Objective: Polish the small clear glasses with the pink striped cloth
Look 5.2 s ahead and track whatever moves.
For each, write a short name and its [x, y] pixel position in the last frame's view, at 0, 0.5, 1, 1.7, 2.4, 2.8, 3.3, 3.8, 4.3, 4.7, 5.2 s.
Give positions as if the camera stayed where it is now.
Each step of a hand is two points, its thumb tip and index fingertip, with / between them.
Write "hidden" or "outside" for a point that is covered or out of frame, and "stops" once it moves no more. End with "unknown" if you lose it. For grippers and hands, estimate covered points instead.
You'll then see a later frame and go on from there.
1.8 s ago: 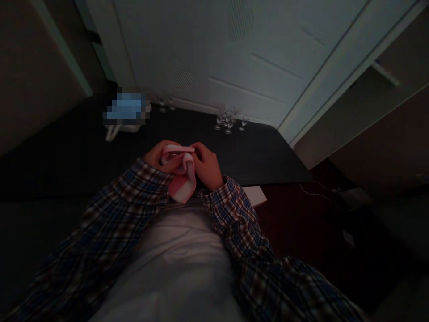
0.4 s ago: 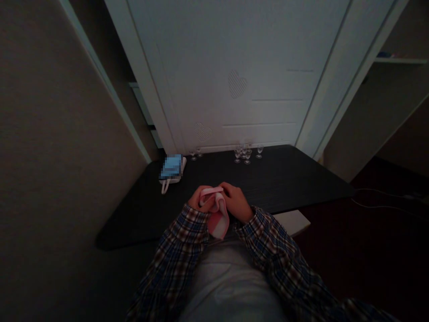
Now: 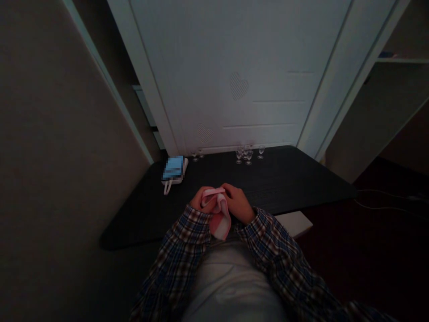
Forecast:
right hand: [221, 191]/[218, 195] [221, 192]/[218, 196] [221, 191]/[218, 196] [220, 192]/[218, 197] [220, 192]/[218, 197] [221, 192]/[218, 196] [222, 189]/[220, 188] [219, 191]/[218, 188] [219, 190]/[219, 188] stops

